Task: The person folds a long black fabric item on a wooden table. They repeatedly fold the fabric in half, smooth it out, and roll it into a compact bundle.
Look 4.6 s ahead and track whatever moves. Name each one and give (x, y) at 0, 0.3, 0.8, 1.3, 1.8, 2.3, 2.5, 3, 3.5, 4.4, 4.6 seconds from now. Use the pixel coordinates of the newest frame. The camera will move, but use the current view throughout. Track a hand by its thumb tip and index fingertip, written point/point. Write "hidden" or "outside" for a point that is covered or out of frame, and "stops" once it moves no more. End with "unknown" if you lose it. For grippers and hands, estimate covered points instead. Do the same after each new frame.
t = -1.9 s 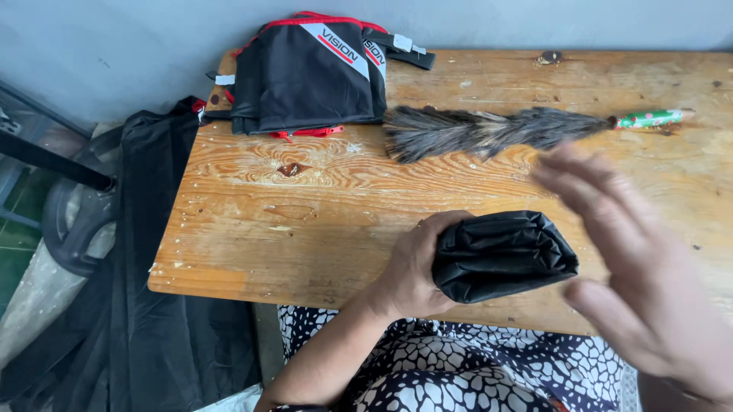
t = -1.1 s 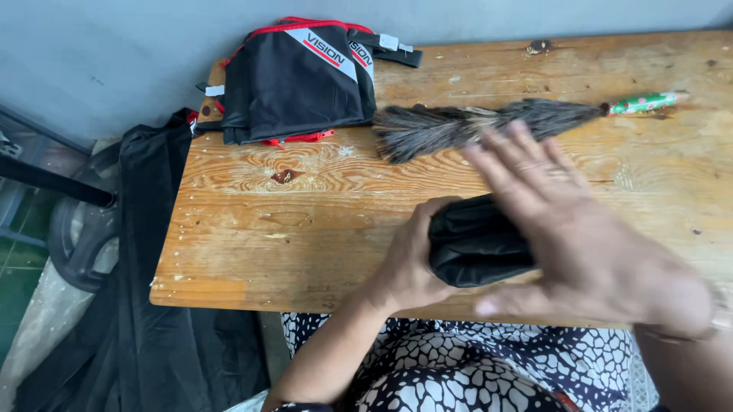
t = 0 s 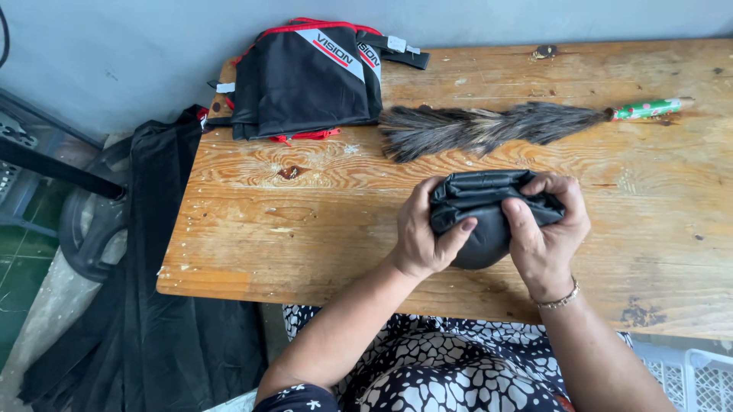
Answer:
folded black fabric with red trim: (490, 212) (489, 205) (495, 225) (501, 233) (509, 217) (515, 234) (511, 225) (527, 230) (499, 241) (459, 218) (460, 216)
left hand: (475, 221)/(449, 178) (478, 223)/(445, 169) (454, 287)/(452, 245) (519, 210)/(461, 214) (484, 264)/(469, 186) (486, 264)/(471, 211) (483, 262)/(472, 199) (475, 266)/(494, 205) (495, 279)/(484, 215) (452, 181)/(415, 169) (455, 182)/(416, 165)
right hand: (509, 201)/(530, 191) (466, 247)/(479, 205) (516, 286)/(511, 240) (532, 288)/(524, 247) (514, 262)/(572, 195) (537, 259)/(579, 240) (528, 265)/(571, 209) (461, 269)/(463, 257) (516, 251)/(523, 199) (433, 225)/(460, 167) (436, 238)/(464, 166)

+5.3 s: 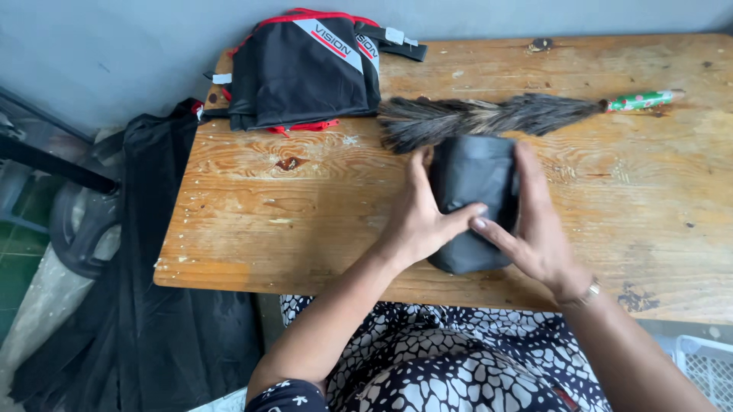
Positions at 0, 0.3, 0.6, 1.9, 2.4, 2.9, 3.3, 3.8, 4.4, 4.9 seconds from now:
folded black fabric with red trim: (474, 200) (494, 223) (482, 249) (460, 234) (471, 230) (492, 238) (485, 211) (492, 222) (479, 215) (471, 225)
left hand: (483, 207)/(428, 142) (484, 233)/(507, 147) (476, 273)/(491, 230) (468, 274)/(435, 240) (468, 268)/(431, 236) (476, 278)/(429, 197) (465, 278)/(438, 227) (488, 230)/(492, 182) (477, 235)/(473, 178) (462, 219)/(444, 172)
right hand: (475, 224)/(517, 146) (495, 261)/(518, 208) (491, 274)/(492, 244) (484, 228)/(469, 201) (501, 222)/(489, 198) (478, 283)/(489, 220) (468, 246)/(463, 234) (497, 282)/(478, 276) (466, 224)/(495, 170) (474, 220)/(497, 173)

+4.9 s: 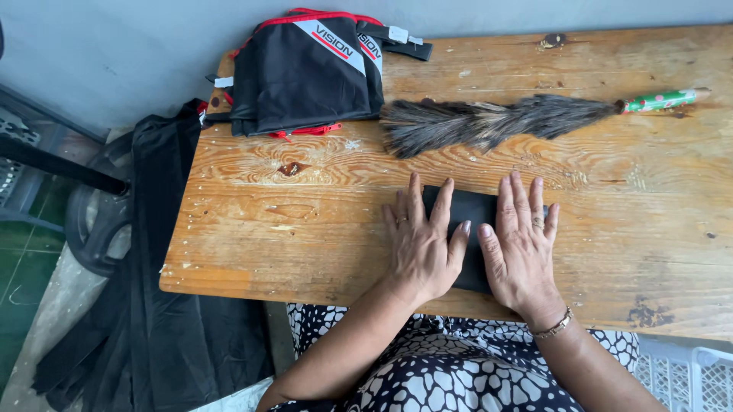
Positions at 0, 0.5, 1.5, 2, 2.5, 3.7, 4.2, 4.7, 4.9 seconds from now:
folded black fabric with red trim: (476, 235) (482, 237) (501, 210) (460, 212) (475, 217) (484, 243) (490, 249) (505, 265) (464, 226)
left hand: (467, 229)/(448, 180) (479, 237)/(408, 186) (475, 242)/(436, 172) (467, 211)/(412, 159) (468, 217)/(419, 153) (482, 287)/(418, 174) (469, 290)/(441, 210) (486, 286)/(476, 245) (467, 269)/(473, 260)
right hand: (479, 229)/(504, 180) (503, 249)/(567, 191) (537, 221)/(558, 179) (460, 210)/(481, 147) (489, 216)/(528, 173) (505, 268)/(513, 222) (496, 300)/(533, 190) (537, 304)/(550, 203) (501, 274)/(496, 237)

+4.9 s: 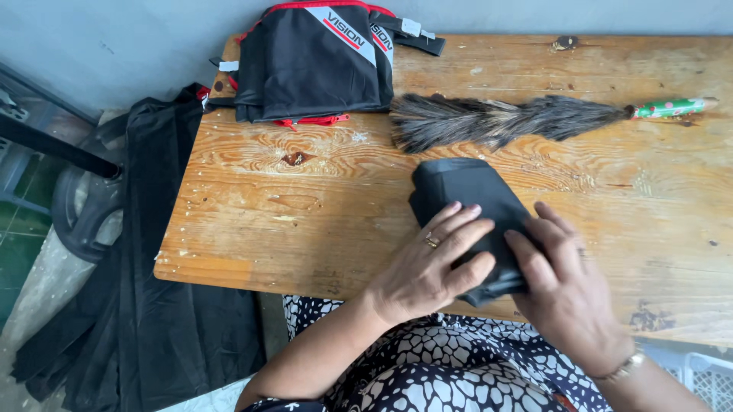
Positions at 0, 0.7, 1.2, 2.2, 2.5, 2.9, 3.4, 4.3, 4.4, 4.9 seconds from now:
folded black fabric with red trim: (479, 223) (480, 233) (481, 239) (485, 229) (498, 231) (500, 227) (543, 216) (547, 210) stops
left hand: (482, 267)/(490, 258) (492, 258)/(485, 205) (499, 274)/(477, 208) (485, 243)/(444, 176) (449, 205)/(431, 192) (483, 235)/(469, 219) (492, 240)/(451, 217) (482, 216)/(420, 180) (500, 236)/(419, 176) (479, 263)/(468, 195)
right hand: (512, 274)/(511, 236) (506, 269)/(493, 259) (500, 214)/(518, 178) (485, 241)/(499, 193) (481, 313)/(521, 220) (510, 282)/(545, 217) (580, 243)/(589, 206) (613, 245)/(610, 212) (619, 244)/(619, 216) (594, 247)/(597, 213)

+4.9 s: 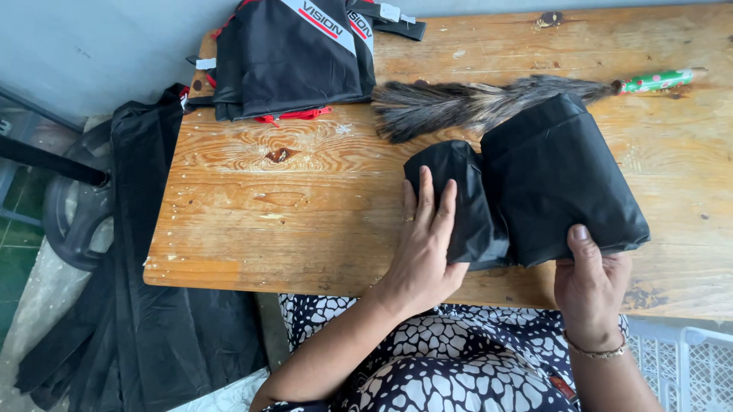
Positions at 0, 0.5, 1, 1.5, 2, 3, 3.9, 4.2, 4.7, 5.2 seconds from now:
folded black fabric with red trim: (527, 192) (485, 199) (475, 200) (437, 206) (440, 206) (467, 194) (458, 200) (458, 199) (471, 192) (483, 195)
left hand: (466, 250)/(451, 182) (419, 222)/(366, 180) (422, 233)/(349, 190) (398, 220)/(356, 190) (392, 209)/(331, 179) (470, 235)/(452, 187) (413, 199)/(364, 171) (421, 204)/(360, 166) (427, 210)/(360, 166) (426, 195)/(430, 159)
right hand: (580, 227)/(583, 193) (540, 231)/(550, 212) (517, 246)/(561, 200) (491, 260)/(493, 214) (499, 256)/(506, 215) (532, 242)/(522, 209) (502, 254)/(466, 220) (483, 257)/(499, 205) (522, 242)/(556, 187) (514, 241)/(546, 195)

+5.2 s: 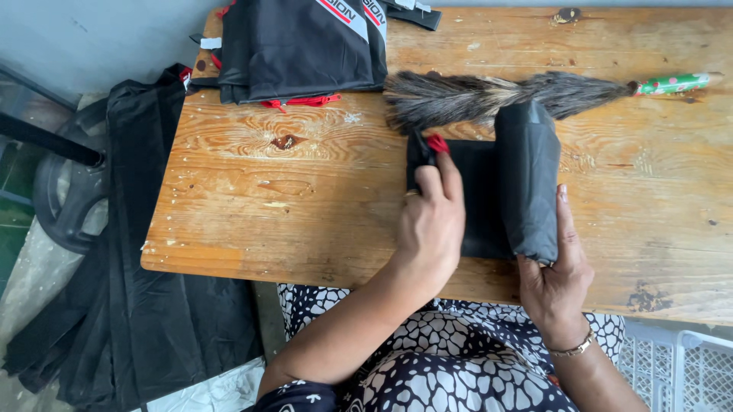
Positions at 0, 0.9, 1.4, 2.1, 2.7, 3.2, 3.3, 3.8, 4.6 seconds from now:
folded black fabric with red trim: (495, 192) (476, 193) (475, 193) (472, 195) (470, 191) (450, 185) (451, 185) (457, 194) (507, 188)
left hand: (436, 190)/(442, 154) (407, 194)/(390, 149) (460, 201)/(423, 159) (474, 229)/(462, 174) (392, 179)/(371, 164) (374, 160)/(394, 164) (374, 161)/(397, 162) (403, 173)/(400, 132) (487, 227)/(484, 154)
right hand: (523, 241)/(560, 196) (508, 242)/(541, 198) (492, 242)/(520, 201) (487, 249)/(503, 208) (500, 238)/(541, 198) (495, 240)/(530, 200) (493, 240)/(528, 199) (475, 261)/(476, 215) (526, 241)/(533, 221)

